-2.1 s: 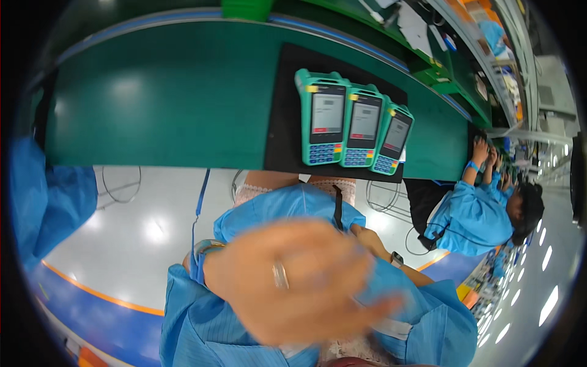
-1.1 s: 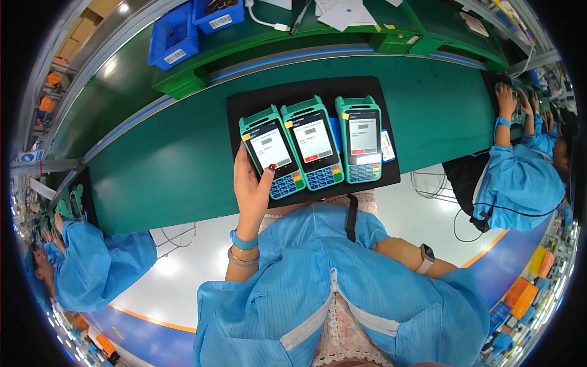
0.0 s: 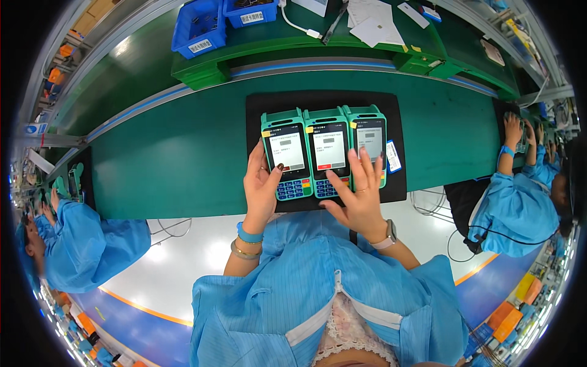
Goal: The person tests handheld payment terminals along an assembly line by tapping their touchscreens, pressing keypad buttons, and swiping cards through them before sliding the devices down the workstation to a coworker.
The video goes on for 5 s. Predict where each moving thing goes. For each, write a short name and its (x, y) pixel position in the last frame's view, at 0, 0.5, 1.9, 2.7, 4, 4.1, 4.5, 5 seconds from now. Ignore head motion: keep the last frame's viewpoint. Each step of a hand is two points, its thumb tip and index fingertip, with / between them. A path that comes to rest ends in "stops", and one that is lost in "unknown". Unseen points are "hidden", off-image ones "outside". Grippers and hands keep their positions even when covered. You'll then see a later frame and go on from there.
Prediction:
left hand: (281, 168)/(265, 139) (280, 172)/(266, 140) (306, 192)/(274, 151) (301, 175)/(265, 135) (284, 181)/(271, 175) (287, 181)/(275, 175) (310, 175)/(298, 169) (281, 171)/(269, 162)
right hand: (324, 202)/(329, 173) (354, 185)/(360, 162) (340, 190)/(377, 142) (341, 188)/(342, 170) (340, 164)/(351, 139) (355, 160)/(367, 137) (355, 162)/(365, 141) (360, 158)/(368, 136)

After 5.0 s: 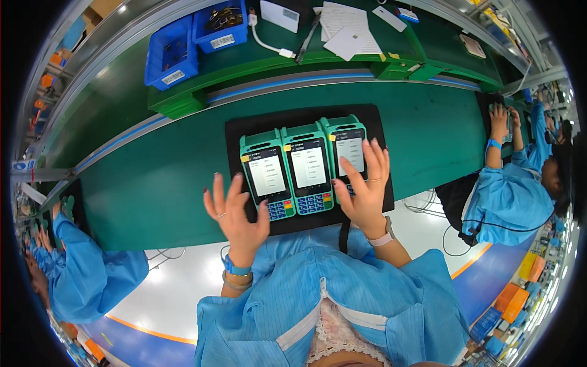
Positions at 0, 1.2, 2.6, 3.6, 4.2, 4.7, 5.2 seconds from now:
green payment terminal: (267, 175) (364, 139) (445, 129) stops
green payment terminal: (308, 170) (405, 144) (461, 130) stops
green payment terminal: (349, 156) (429, 143) (472, 129) stops
black mat: (309, 168) (395, 144) (451, 129) stops
left hand: (260, 201)/(247, 195) (316, 170)/(319, 144) (255, 202)/(266, 229) (234, 226)/(223, 200) (247, 223)/(233, 196) (246, 223)/(232, 196) (243, 215)/(231, 191)
right hand: (336, 181)/(341, 160) (451, 169)/(465, 169) (285, 220)/(283, 197) (297, 217)/(291, 196) (300, 222)/(299, 200) (301, 222)/(301, 201) (296, 204)/(289, 180)

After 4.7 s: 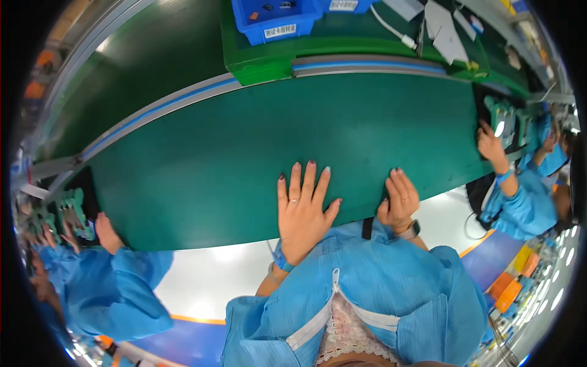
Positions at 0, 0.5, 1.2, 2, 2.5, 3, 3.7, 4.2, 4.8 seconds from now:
green payment terminal: hidden (75, 224) (75, 224) (115, 193) (119, 191) (133, 199) (363, 202) (454, 169) (427, 149)
green payment terminal: hidden (81, 217) (81, 217) (130, 191) (134, 190) (148, 190) (345, 173) (422, 149) (440, 150)
green payment terminal: hidden (88, 211) (88, 211) (147, 189) (155, 187) (164, 177) (372, 162) (454, 151) (462, 152)
black mat: hidden (88, 212) (88, 212) (148, 182) (156, 181) (161, 174) (338, 163) (406, 144) (417, 148)
blue and white card pack: hidden hidden hidden (176, 214) (183, 213) (194, 196) (382, 168) hidden hidden
left hand: (336, 200)/(325, 170) (333, 192)/(326, 165) (318, 193)/(311, 169) (201, 208)/(171, 205) (209, 222)/(189, 214) (220, 210)/(207, 204) (412, 213)/(416, 188) (404, 213)/(417, 188) (404, 151)/(373, 110)
right hand: (388, 198)/(390, 177) (381, 179)/(381, 156) (400, 166)/(410, 138) (401, 166)/(410, 138) (401, 166)/(410, 138) (398, 165)/(409, 138) (396, 147)/(384, 138) (458, 144)/(457, 131) (458, 161)/(469, 144)

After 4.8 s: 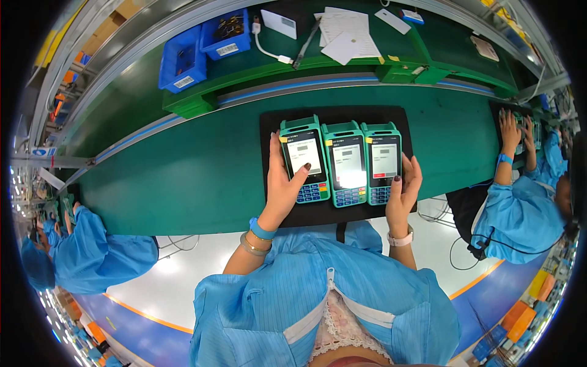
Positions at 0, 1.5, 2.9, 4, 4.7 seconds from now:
left hand: (308, 167)/(275, 132) (296, 180)/(282, 144) (303, 181)/(279, 145) (313, 191)/(282, 155) (280, 126)/(281, 98)
right hand: (393, 176)/(411, 155) (373, 188)/(378, 170) (368, 191)/(381, 168) (356, 202)/(389, 165) (385, 175)/(401, 152)

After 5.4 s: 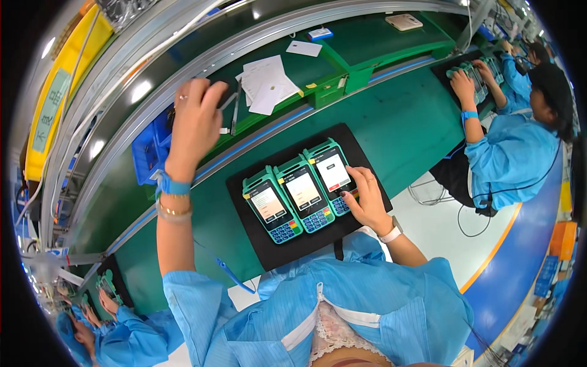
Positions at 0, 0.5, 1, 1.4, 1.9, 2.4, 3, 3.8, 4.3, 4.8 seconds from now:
black block with white card on top: (213, 95) (323, 136) (325, 136) (325, 136) (325, 135) (325, 135) (325, 135) (209, 114) (204, 118) (204, 118)
left hand: (218, 109)/(226, 87) (325, 131)/(324, 127) (319, 146)/(326, 126) unknown
right hand: (344, 194)/(349, 168) (340, 194)/(343, 168) (330, 190)/(333, 165) (330, 189)/(333, 166) (332, 190)/(336, 165) (342, 193)/(345, 175) (348, 197)/(348, 180) (355, 212)/(358, 191) (330, 228)/(328, 209) (331, 218)/(327, 202)

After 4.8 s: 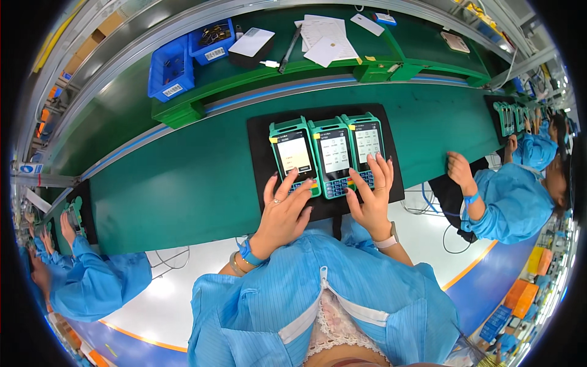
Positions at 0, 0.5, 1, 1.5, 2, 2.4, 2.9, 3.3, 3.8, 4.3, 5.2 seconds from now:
green payment terminal: (294, 158) (294, 158) (294, 158) (294, 158) (294, 158) (294, 158) (331, 151) (429, 128) stops
green payment terminal: (333, 158) (333, 158) (333, 158) (333, 158) (333, 158) (333, 158) (370, 149) (447, 130) stops
green payment terminal: (368, 150) (368, 150) (368, 150) (368, 150) (368, 150) (368, 150) (402, 142) (462, 126) stops
black mat: (326, 163) (326, 163) (326, 163) (326, 163) (326, 163) (326, 163) (357, 152) (430, 131) stops
left hand: (305, 207)/(305, 196) (292, 188)/(288, 174) (290, 189)/(284, 181) (301, 181)/(297, 172) (263, 175)/(258, 166) (246, 179)/(237, 165) (285, 186)/(292, 158) (387, 162)/(396, 141) (311, 155)/(320, 140) (241, 137)/(244, 129) (245, 142)/(248, 131)
right hand: (348, 190)/(351, 173) (333, 177)/(335, 159) (357, 165)/(363, 148) (340, 172)/(344, 155) (355, 165)/(362, 150) (383, 155)/(391, 142) (446, 173)/(458, 171) (452, 185)/(470, 182) (343, 160)/(348, 143) (259, 162)/(251, 149) (259, 160)/(253, 149)

